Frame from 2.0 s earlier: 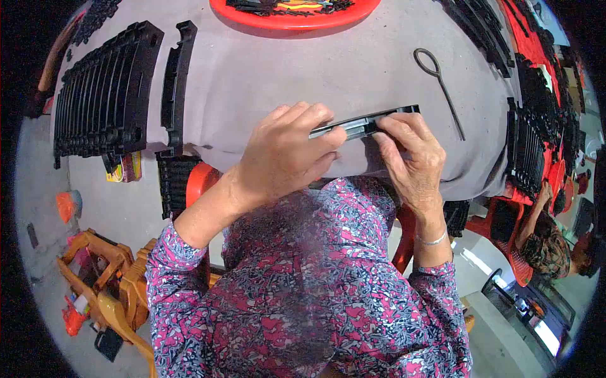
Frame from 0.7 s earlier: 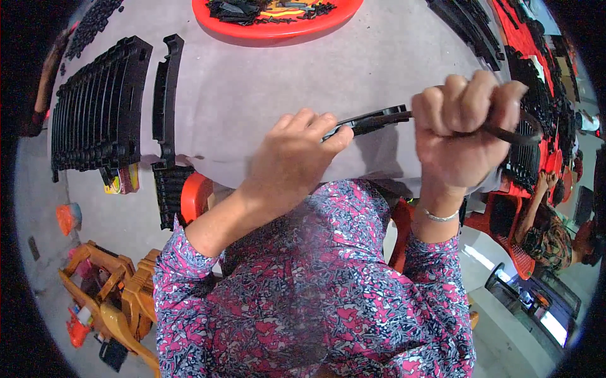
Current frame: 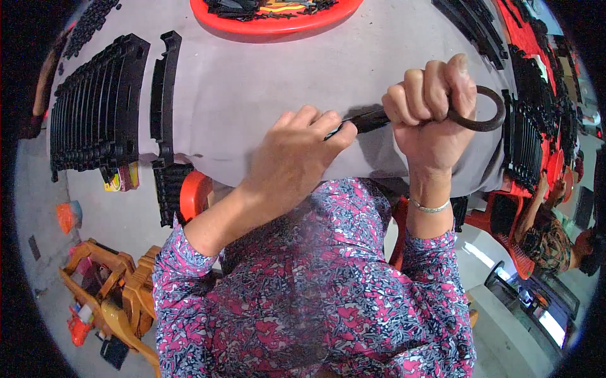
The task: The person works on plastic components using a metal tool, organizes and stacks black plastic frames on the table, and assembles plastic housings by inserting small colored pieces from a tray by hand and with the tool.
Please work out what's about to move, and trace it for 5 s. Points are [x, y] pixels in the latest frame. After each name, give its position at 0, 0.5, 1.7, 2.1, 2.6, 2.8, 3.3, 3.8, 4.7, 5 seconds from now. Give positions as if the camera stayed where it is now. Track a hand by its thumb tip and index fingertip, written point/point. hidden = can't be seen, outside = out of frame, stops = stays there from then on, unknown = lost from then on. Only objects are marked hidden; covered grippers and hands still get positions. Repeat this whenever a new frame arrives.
metal rod tool with loop handle: [421, 112] [415, 112] [439, 109] [430, 108] [416, 144] [402, 149] [425, 108] [425, 105] [419, 117] [425, 106]
long black plastic housing: [348, 123] [350, 125] [357, 130] [356, 128] [345, 122] [406, 111] [354, 128] stops
left hand: [326, 152]/[353, 127] [331, 155]/[350, 131] [331, 158]/[346, 135] [332, 156]/[347, 133] [328, 164]/[349, 136] [327, 170]/[343, 145] [326, 153]/[344, 132] stops
right hand: [468, 57]/[447, 103] [409, 72]/[404, 119] [489, 81]/[468, 119] [466, 77]/[445, 118] [394, 125]/[375, 130] [335, 162]/[322, 135] [447, 74]/[431, 117] [449, 72]/[435, 114] [431, 89]/[420, 125] [459, 76]/[440, 111]

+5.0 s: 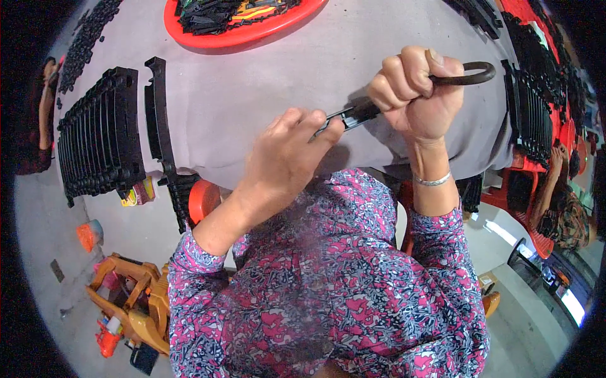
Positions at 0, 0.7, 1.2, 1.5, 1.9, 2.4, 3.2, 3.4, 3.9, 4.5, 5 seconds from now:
metal rod tool with loop handle: [407, 88] [402, 90] [406, 89] [409, 85] [407, 83] [405, 83] [399, 98] [392, 93] [385, 99] [396, 88] [387, 93]
long black plastic housing: [345, 119] [348, 116] [343, 118] [341, 117] [340, 109] stops
left hand: [319, 145]/[334, 124] [324, 140]/[338, 126] [321, 137]/[335, 125] [320, 139]/[332, 121] [317, 130]/[330, 115] [319, 130]/[332, 114] [318, 135]/[330, 112] [317, 135]/[334, 113] [318, 135]/[329, 116] stops
right hand: [440, 50]/[427, 91] [435, 54]/[424, 95] [438, 51]/[427, 92] [451, 52]/[435, 90] [457, 54]/[432, 88] [452, 55]/[430, 88] [430, 59]/[419, 104] [424, 58]/[415, 104] [407, 58]/[401, 106] [423, 45]/[417, 90] [404, 50]/[402, 98]

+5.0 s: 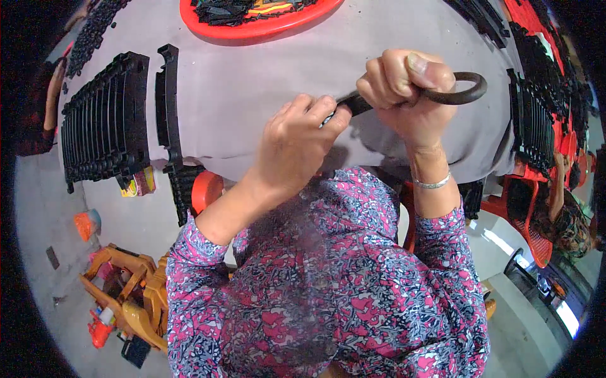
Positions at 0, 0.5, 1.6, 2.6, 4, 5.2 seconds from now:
metal rod tool with loop handle: [401, 93] [405, 87] [400, 106] [419, 87] [417, 92] [439, 88]
left hand: [329, 129]/[340, 112] [329, 127]/[341, 110] [331, 136]/[348, 113] [331, 141]/[346, 114] [334, 140]/[346, 116] [327, 128]/[329, 117]
right hand: [420, 52]/[414, 99] [438, 50]/[425, 89] [393, 65]/[387, 106] [454, 59]/[437, 94] [441, 63]/[430, 101] [508, 68]/[465, 94]

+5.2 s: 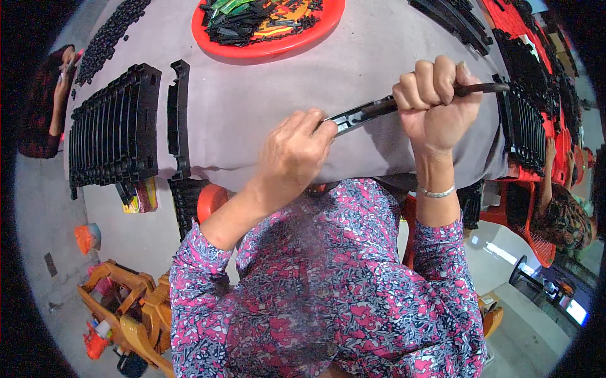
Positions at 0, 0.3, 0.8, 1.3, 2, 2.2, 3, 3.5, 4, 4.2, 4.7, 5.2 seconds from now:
metal rod tool with loop handle: [424, 95] [446, 102] [439, 98] [391, 127] [425, 96] [396, 77] [376, 67] [367, 64] stops
long black plastic housing: [343, 123] [336, 127] [325, 131] [331, 123] [335, 128] [338, 127] [342, 124] stops
left hand: [325, 142]/[327, 130] [319, 152]/[322, 124] [297, 151]/[300, 126] [288, 119]/[303, 91] [321, 130]/[314, 96] [326, 133]/[320, 93] [360, 192]/[363, 145] [349, 187]/[364, 144] stops
right hand: [484, 68]/[448, 98] [495, 63]/[473, 101] [454, 54]/[446, 93] [381, 124]/[383, 122] [489, 60]/[452, 85] [447, 31]/[418, 55] [398, 11]/[390, 55] [403, 18]/[383, 53] [383, 10]/[387, 53] [377, 12]/[385, 54] [371, 16]/[377, 52] [387, 11]/[384, 54]

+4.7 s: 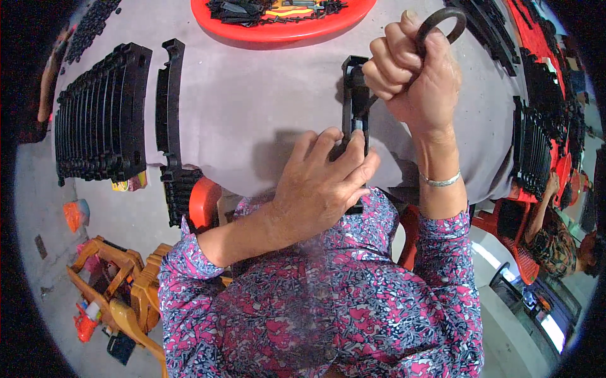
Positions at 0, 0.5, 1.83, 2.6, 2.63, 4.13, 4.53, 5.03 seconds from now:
metal rod tool with loop handle: [398, 69] [404, 70] [420, 101] stops
long black plastic housing: [357, 129] [358, 129] [355, 135] [234, 132] [218, 133] [172, 112] [164, 102] [181, 90]
long black plastic housing: [169, 109] [169, 109] [169, 109] [169, 109] [169, 109] [169, 109] [169, 109] [169, 92]
left hand: [354, 194]/[375, 157] [354, 195]/[376, 158] [358, 204]/[350, 136] [356, 293]/[349, 288] [354, 293]/[347, 289] [334, 231]/[330, 225] [221, 132]/[207, 116] [187, 109]/[173, 103]
right hand: [418, 18]/[416, 62] [442, 21]/[425, 67] [366, 141]/[372, 116] [286, 116]/[282, 75] [267, 114]/[263, 75] [205, 108]/[201, 63] [254, 119]/[254, 106] [271, 143]/[268, 131]

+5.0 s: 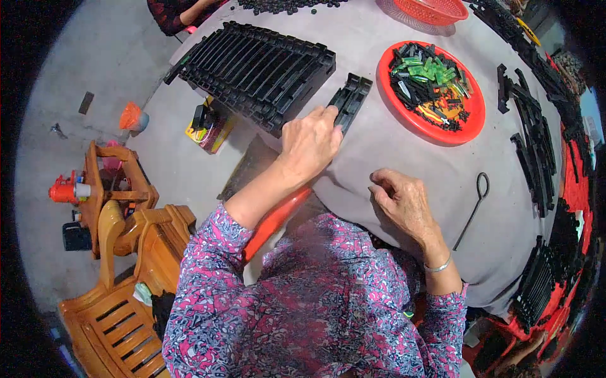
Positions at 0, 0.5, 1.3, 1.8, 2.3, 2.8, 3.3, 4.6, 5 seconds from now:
long black plastic housing: [347, 113] [348, 112] [185, 44] [197, 38] [204, 47] [207, 50] [208, 49] hidden hidden
long black plastic housing: [335, 107] [338, 105] [177, 43] [192, 35] [200, 43] [203, 45] [203, 45] hidden hidden
left hand: [338, 127]/[331, 116] [334, 120]/[329, 123] [177, 54]/[174, 53] [190, 44]/[187, 44] [201, 48]/[197, 46] stops
right hand: [376, 189]/[377, 180] [378, 192]/[379, 180] [383, 196]/[383, 184] [387, 193]/[388, 190] [389, 197]/[389, 194] [389, 198]/[389, 194] [389, 198]/[389, 194] [387, 187]/[388, 185] [392, 189]/[392, 186]

